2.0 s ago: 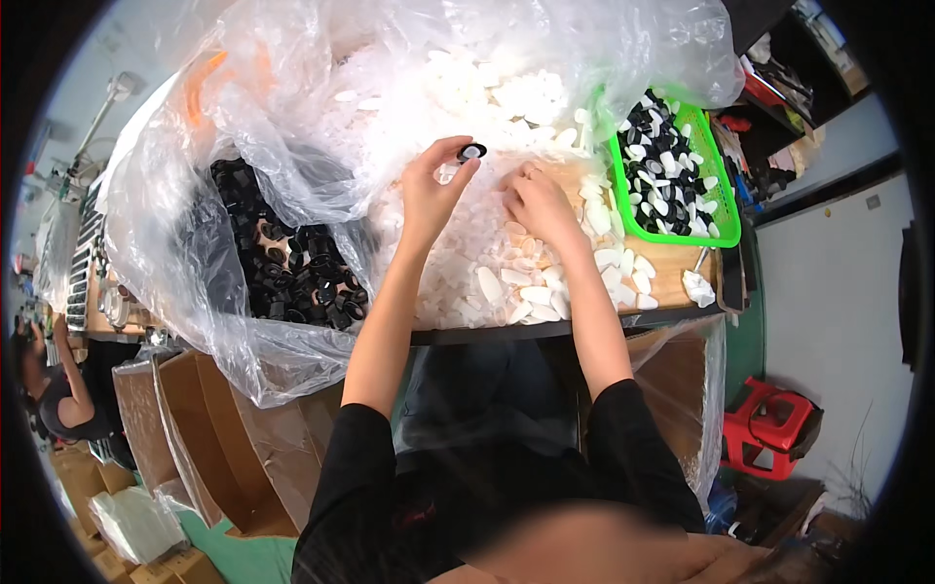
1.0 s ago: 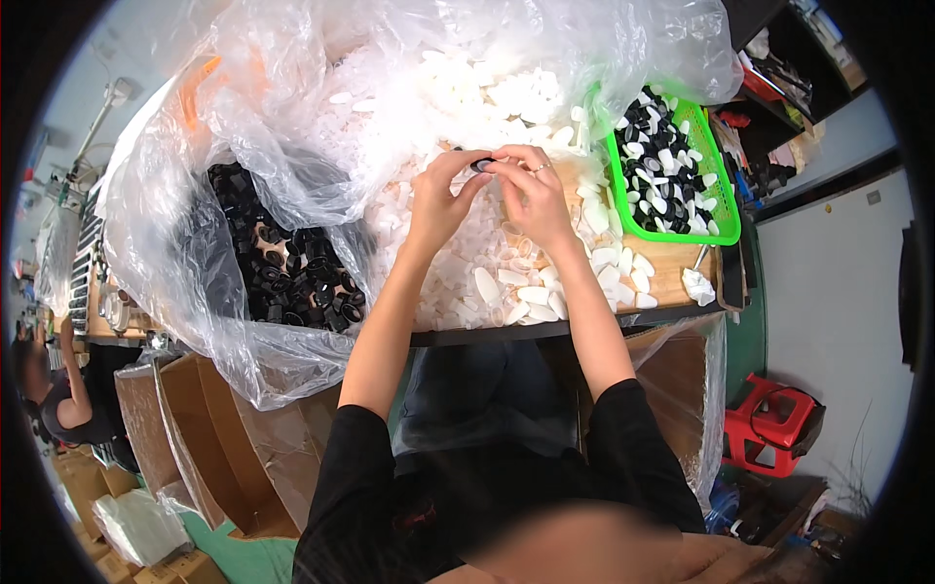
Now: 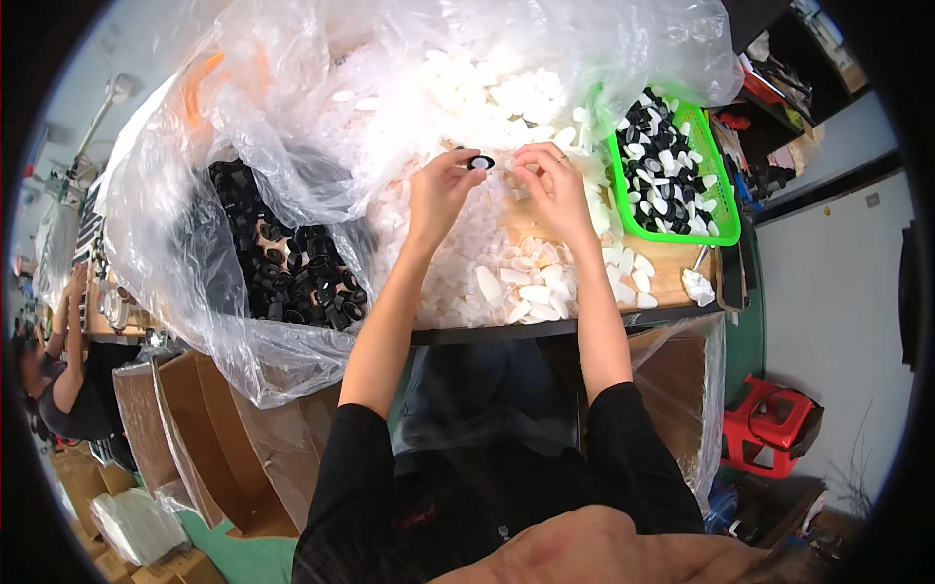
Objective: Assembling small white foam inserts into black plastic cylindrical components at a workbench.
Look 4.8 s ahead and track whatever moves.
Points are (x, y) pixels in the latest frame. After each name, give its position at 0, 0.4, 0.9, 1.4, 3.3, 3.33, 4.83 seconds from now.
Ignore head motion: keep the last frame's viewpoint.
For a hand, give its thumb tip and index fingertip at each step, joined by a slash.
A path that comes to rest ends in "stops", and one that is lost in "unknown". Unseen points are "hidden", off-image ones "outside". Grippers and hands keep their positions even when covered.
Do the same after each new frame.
black oval plastic cap: (481, 162) (496, 168) (485, 171) (527, 149) hidden hidden hidden
black oval plastic cap: hidden hidden hidden hidden (540, 193) (531, 187) (500, 152)
white oval insert: hidden hidden hidden hidden (565, 128) (563, 128) (516, 156)
left hand: (479, 175)/(474, 158) (489, 174)/(490, 165) (482, 169)/(484, 168) (482, 196)/(481, 175) (537, 209)/(550, 204) (535, 199)/(546, 194) (484, 152)/(492, 151)
right hand: (514, 180)/(514, 172) (496, 174)/(499, 160) (490, 175)/(486, 166) (533, 152)/(537, 145) (567, 134)/(571, 126) (560, 134)/(564, 126) (510, 157)/(518, 155)

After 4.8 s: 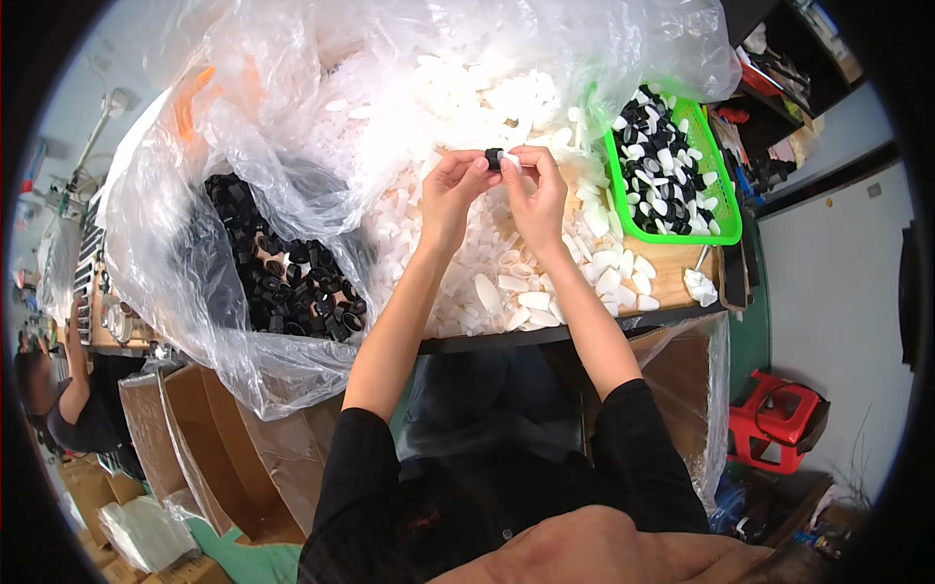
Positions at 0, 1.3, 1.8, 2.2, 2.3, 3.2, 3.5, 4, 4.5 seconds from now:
black oval plastic cap: (494, 158) (505, 152) (503, 153) (504, 154) (504, 154) (487, 160) (472, 170) (474, 218) (499, 235)
white oval insert: (510, 161) (491, 160) (486, 161) (484, 163) (484, 163) hidden hidden hidden hidden
left hand: (478, 158)/(486, 157) (479, 160)/(482, 162) (491, 166)/(493, 162) (480, 163)/(486, 166) (480, 162)/(486, 166) (487, 166)/(485, 154) (471, 183)/(464, 163) (473, 235)/(466, 207) (500, 254)/(495, 217)
right hand: (504, 162)/(512, 160) (513, 160)/(517, 150) (511, 161)/(507, 152) (513, 160)/(504, 153) (513, 160)/(503, 154) (512, 163)/(505, 170) (506, 207)/(513, 204) (532, 218)/(536, 212) (517, 253)/(518, 238)

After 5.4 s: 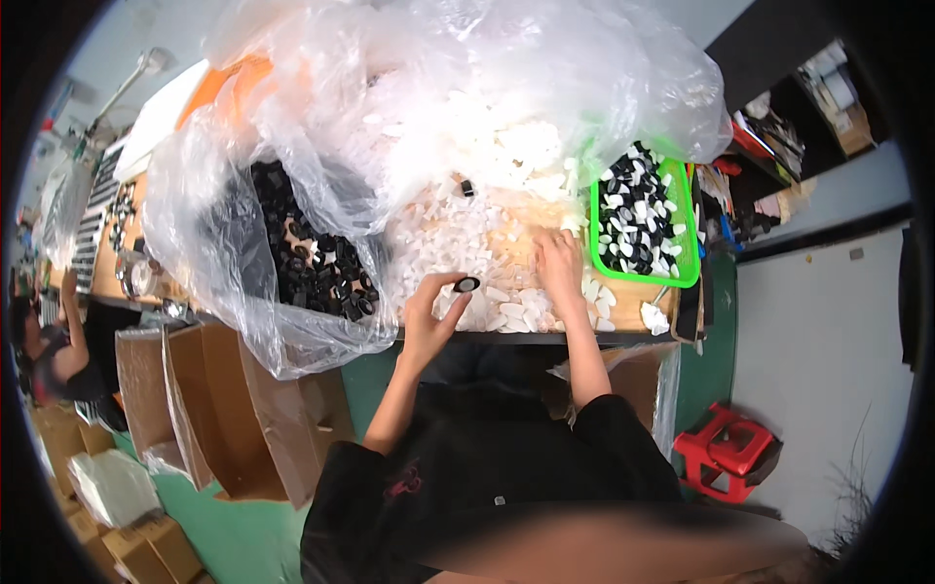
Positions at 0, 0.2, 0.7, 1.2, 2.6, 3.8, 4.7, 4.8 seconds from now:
black oval plastic cap: hidden hidden hidden hidden (458, 247) (478, 253) (474, 255) (468, 252)
white oval insert: hidden hidden hidden hidden (537, 184) (455, 252) hidden hidden
left hand: (466, 297)/(462, 277) (472, 282)/(468, 260) (480, 284)/(482, 264) (471, 295)/(477, 289) (453, 256)/(453, 236) (450, 249)/(443, 235) (465, 262)/(462, 248) (462, 261)/(459, 247)
right hand: (544, 246)/(539, 239) (524, 251)/(519, 243) (495, 286)/(489, 278) (479, 296)/(478, 283) (534, 197)/(534, 189) (475, 267)/(500, 244) (490, 264)/(493, 261) (490, 267)/(494, 261)

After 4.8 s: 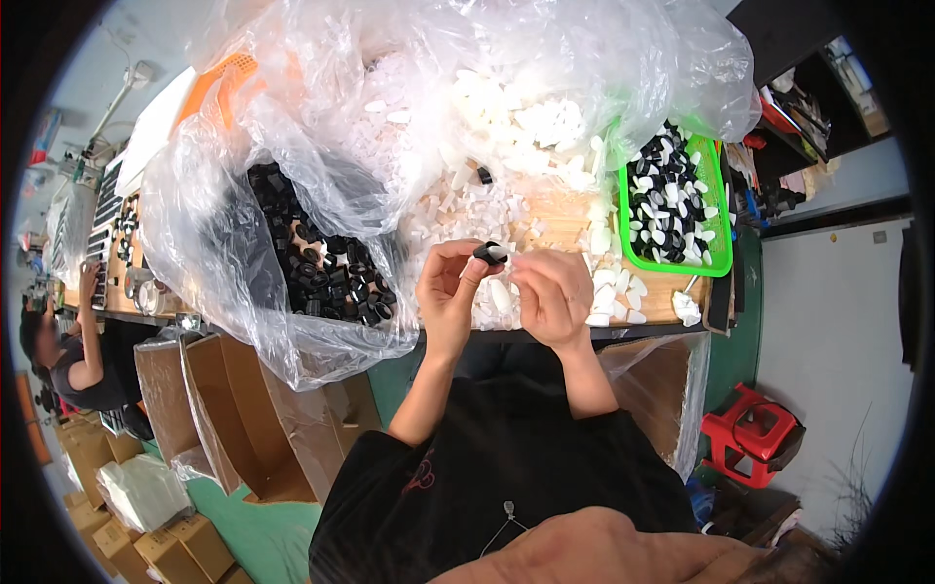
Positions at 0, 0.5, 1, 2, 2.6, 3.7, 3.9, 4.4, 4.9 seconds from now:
black oval plastic cap: (489, 254) (494, 255) (493, 249) (492, 256) (495, 250) (506, 253) (507, 252) stops
left hand: (484, 264)/(480, 248) (482, 266)/(475, 256) (492, 271)/(486, 263) (486, 276)/(484, 269) (495, 272)/(490, 260) (487, 266)/(483, 268) (484, 268)/(480, 272) (493, 265)/(491, 270) (497, 260)/(492, 260)
right hand: (514, 271)/(519, 267) (501, 274)/(511, 260) (498, 267)/(500, 254) (501, 268)/(508, 258) (509, 266)/(505, 252) stops

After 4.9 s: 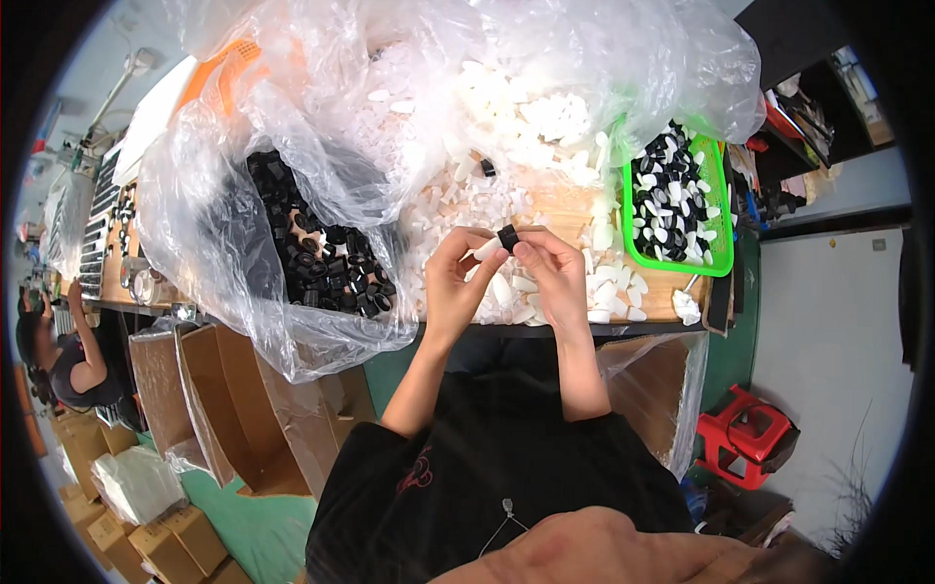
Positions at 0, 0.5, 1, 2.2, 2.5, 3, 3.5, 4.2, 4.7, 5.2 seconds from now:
black oval plastic cap: (508, 238) (518, 232) (506, 247) (498, 283) (497, 291) (482, 257) (497, 253) (501, 257) (501, 257) (470, 272)
left hand: (501, 252)/(496, 253) (488, 243)/(492, 240) (504, 269)/(501, 253) (498, 291)/(503, 273) (497, 295)/(500, 279) (481, 270)/(480, 244) (495, 265)/(495, 239) (499, 270)/(500, 244) (502, 270)/(501, 244) (470, 283)/(466, 262)
right hand: (516, 249)/(510, 238) (524, 242)/(517, 234) (515, 258)/(520, 242) (514, 291)/(513, 285) (508, 298)/(510, 290) (528, 208)/(524, 198) (528, 259)/(523, 249) (521, 265)/(516, 254) (518, 267)/(513, 259) (572, 256)/(572, 248)

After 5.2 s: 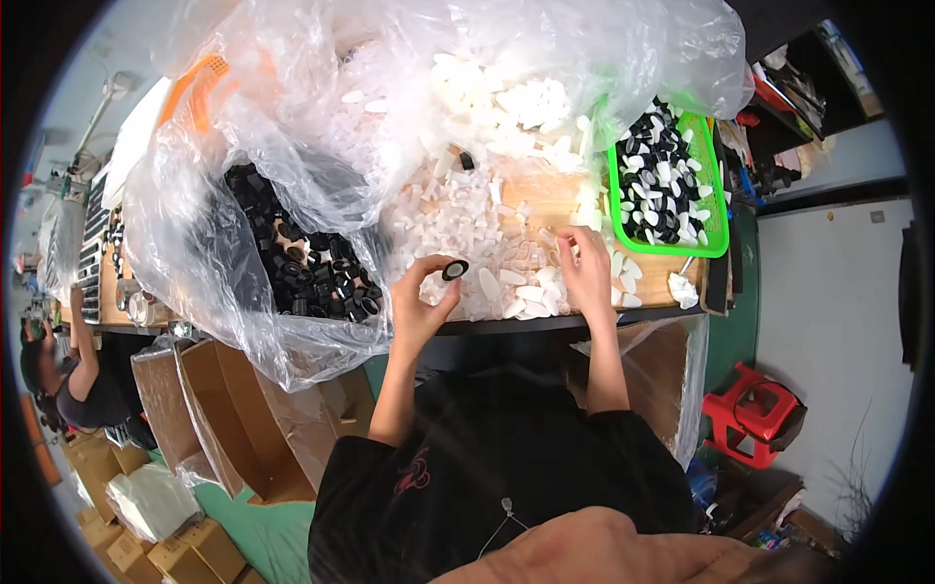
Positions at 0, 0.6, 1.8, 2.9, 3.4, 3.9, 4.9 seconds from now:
black oval plastic cap: (454, 270) (475, 250) (479, 250) (486, 265) hidden hidden hidden
left hand: (455, 281)/(449, 260) (472, 265)/(473, 240) (470, 254)/(476, 240) (479, 267)/(482, 253) (343, 273)/(329, 254) (333, 263)/(314, 244) (456, 245)/(469, 228)
right hand: (559, 246)/(558, 237) (538, 233)/(540, 228) (523, 238)/(522, 228) (497, 265)/(495, 253) (522, 233)/(508, 206) (565, 178)/(555, 166) (530, 235)/(537, 231)

